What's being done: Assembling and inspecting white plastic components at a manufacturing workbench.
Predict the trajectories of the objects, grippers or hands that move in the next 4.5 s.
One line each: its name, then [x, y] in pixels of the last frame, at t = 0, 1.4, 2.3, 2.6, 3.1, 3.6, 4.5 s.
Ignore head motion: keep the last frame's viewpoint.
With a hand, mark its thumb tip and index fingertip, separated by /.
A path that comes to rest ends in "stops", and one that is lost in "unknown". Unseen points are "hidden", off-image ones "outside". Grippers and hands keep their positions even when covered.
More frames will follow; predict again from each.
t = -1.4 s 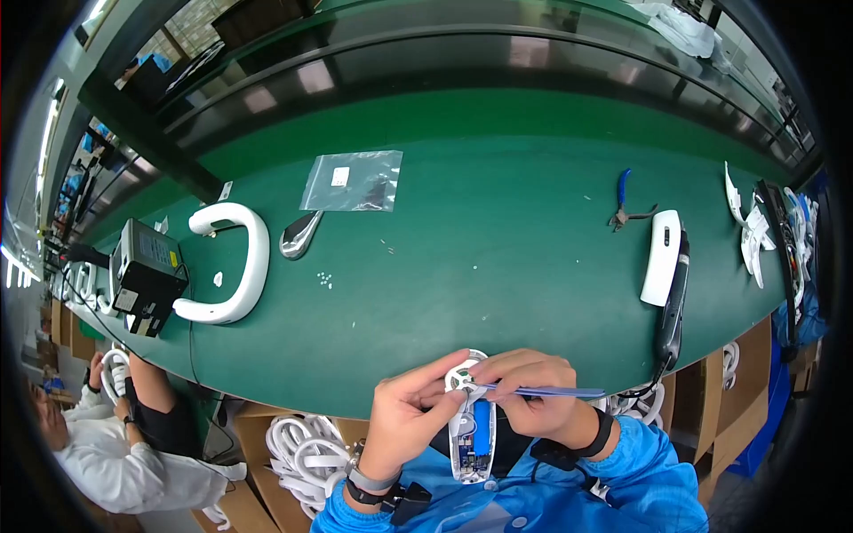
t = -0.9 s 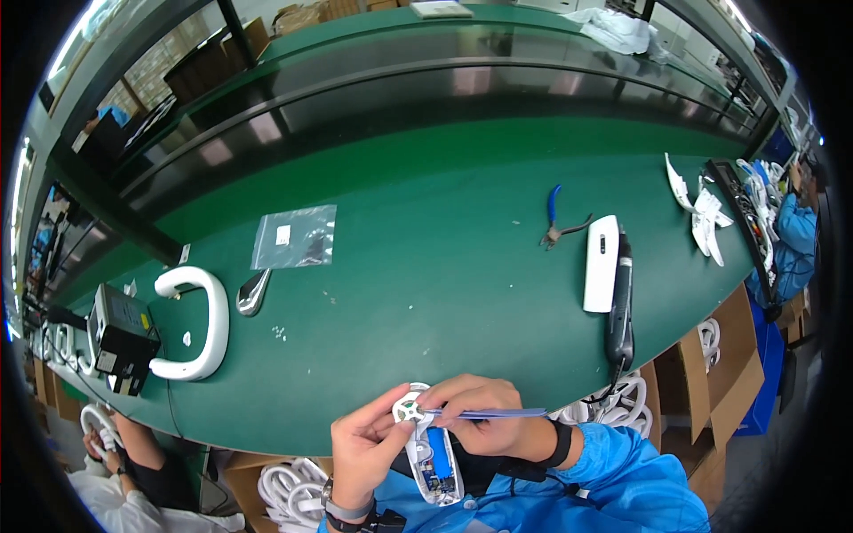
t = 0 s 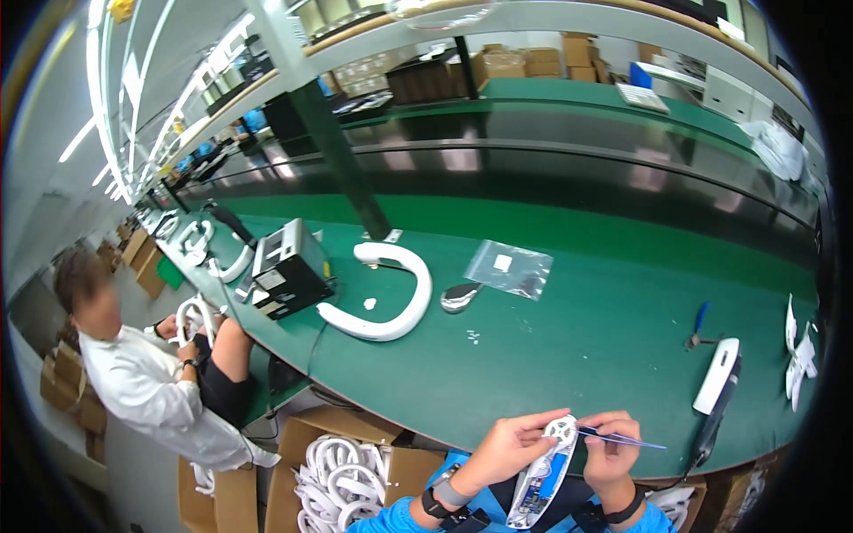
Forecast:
blue-purple tweezers: [621, 440] [621, 426] [621, 425] [623, 423] [619, 429] [616, 437] [606, 450]
right hand: [584, 435]/[600, 431] [591, 427]/[604, 415] stops

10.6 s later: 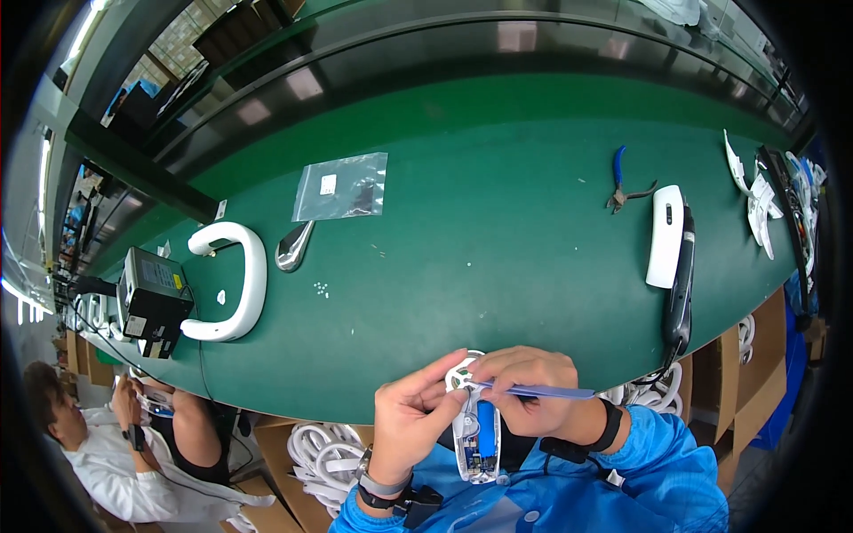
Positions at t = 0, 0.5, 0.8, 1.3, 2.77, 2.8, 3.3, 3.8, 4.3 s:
blue-purple tweezers: [537, 390] [545, 389] [553, 375] [578, 368] [515, 179] [515, 179] [636, 311] [684, 276] [667, 251]
black electric screwdriver: [681, 284] [681, 284] [681, 284] [681, 284] [681, 284] [681, 284] [681, 284] [684, 254] [714, 233]
left hand: [464, 392]/[457, 348] [456, 389]/[451, 346] [458, 391]/[453, 345] [471, 383]/[466, 342] [449, 382]/[444, 341] [448, 382]/[443, 341] [448, 381]/[443, 339] [450, 381]/[448, 340] [456, 383]/[450, 341]
right hand: [478, 391]/[493, 384] [481, 395]/[496, 386] [490, 382]/[510, 366] [515, 378]/[542, 362] [494, 207]/[495, 200] [496, 207]/[496, 201] [644, 287]/[634, 275] [684, 285]/[696, 252] [661, 254]/[676, 217]

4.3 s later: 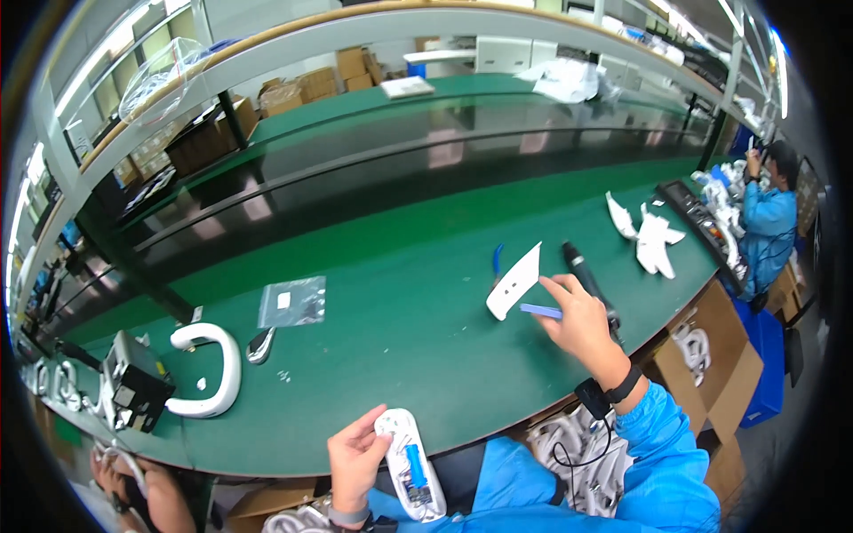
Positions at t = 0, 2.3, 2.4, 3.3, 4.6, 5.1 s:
blue-purple tweezers: [544, 312] [318, 332] [317, 331] [328, 340] [424, 330] [411, 382]
left hand: [389, 437]/[380, 408] [394, 433]/[389, 403] [394, 432]/[389, 402] [403, 421]/[397, 390] stops
right hand: [539, 316]/[546, 285] [326, 340]/[326, 336] [327, 339]/[327, 335] [331, 349]/[334, 332] [402, 340]/[403, 345] [403, 393]/[388, 392]

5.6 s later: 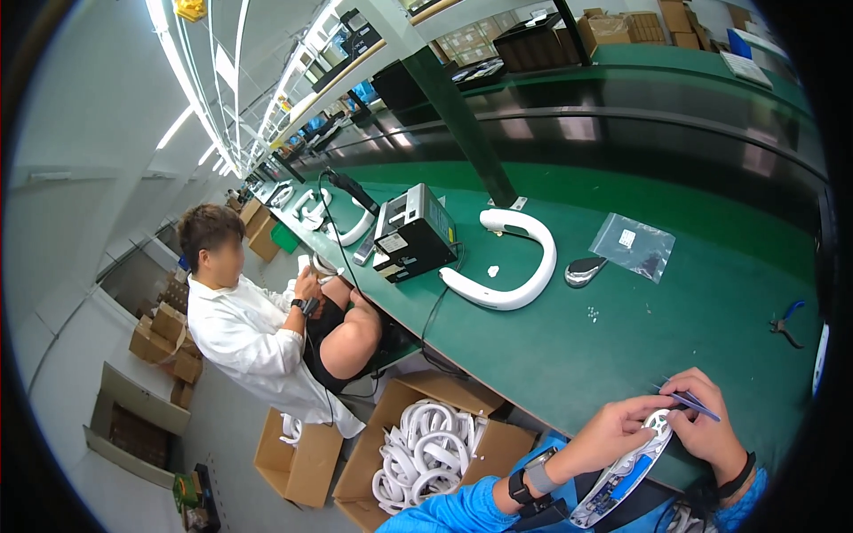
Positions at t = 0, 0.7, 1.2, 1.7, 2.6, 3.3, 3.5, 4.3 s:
blue-purple tweezers: [690, 402] [703, 450] [693, 459] stops
left hand: [650, 433]/[672, 398] [644, 435]/[661, 404] [640, 443]/[659, 413] stops
right hand: [675, 413]/[669, 395] [682, 443]/[687, 427] [669, 445]/[684, 442] [659, 447]/[667, 447] stops

